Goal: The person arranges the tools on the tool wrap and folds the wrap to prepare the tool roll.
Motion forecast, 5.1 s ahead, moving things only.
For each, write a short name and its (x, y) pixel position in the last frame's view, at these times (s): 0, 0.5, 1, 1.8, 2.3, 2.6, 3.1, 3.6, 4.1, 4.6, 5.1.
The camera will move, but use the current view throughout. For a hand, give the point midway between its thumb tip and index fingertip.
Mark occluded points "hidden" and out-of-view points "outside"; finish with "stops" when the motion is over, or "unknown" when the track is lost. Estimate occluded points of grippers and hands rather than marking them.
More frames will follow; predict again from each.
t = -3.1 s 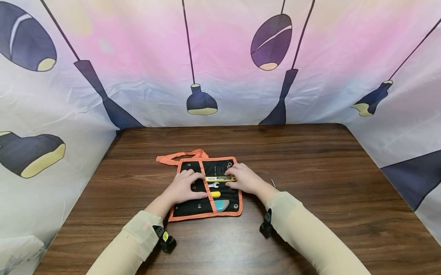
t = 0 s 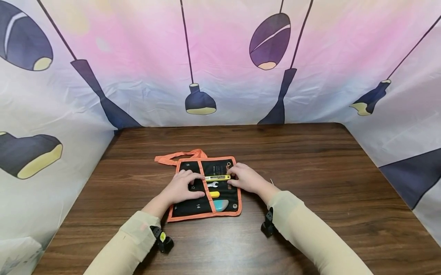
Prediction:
yellow utility knife: (216, 178) (216, 178) (215, 178) (212, 178) (211, 178) stops
right hand: (222, 180) (222, 178) (220, 179) (212, 179) (209, 179) (207, 179) (204, 180) (202, 180) (201, 180) (201, 180) (206, 176)

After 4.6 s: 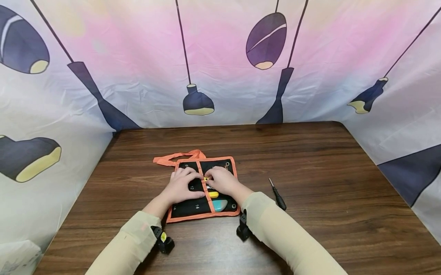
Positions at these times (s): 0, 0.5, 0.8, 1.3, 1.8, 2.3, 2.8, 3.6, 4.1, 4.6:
right hand: (199, 180) (205, 177) (214, 173) (228, 169) (237, 168) (247, 170) (257, 175) (266, 185) (270, 190) (273, 189)

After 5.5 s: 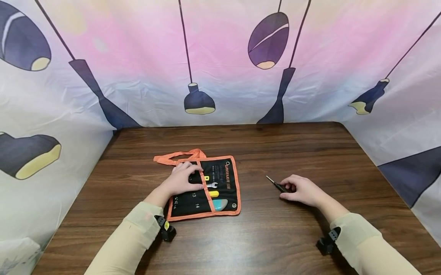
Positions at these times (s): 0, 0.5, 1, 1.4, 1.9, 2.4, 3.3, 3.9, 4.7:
black screwdriver: (279, 186) (277, 185) (268, 179) (258, 175) (244, 172) (234, 170) (224, 171) (217, 172) (217, 171)
right hand: (276, 191) (276, 189) (266, 182) (255, 178) (240, 173) (230, 171) (220, 172) (212, 173) (213, 172)

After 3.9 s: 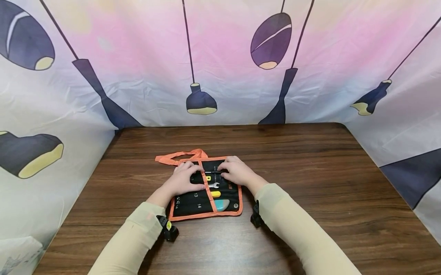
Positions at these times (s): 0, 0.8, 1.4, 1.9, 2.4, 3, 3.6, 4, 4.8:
black screwdriver: (219, 172) (219, 171) (221, 171) (219, 171) (218, 170) (216, 170) (214, 170) (212, 170) (210, 171)

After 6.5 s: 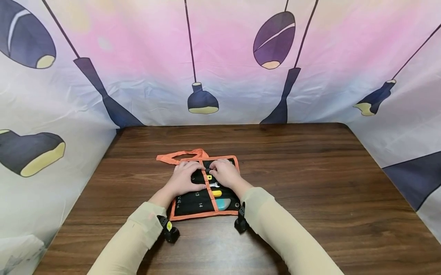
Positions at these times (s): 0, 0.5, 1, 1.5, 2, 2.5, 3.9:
left hand: (201, 177) (200, 178) (200, 178) (200, 177) (205, 178) (207, 178) (200, 200)
right hand: (204, 171) (203, 171) (204, 171) (206, 172) (213, 173) (216, 173) (226, 197)

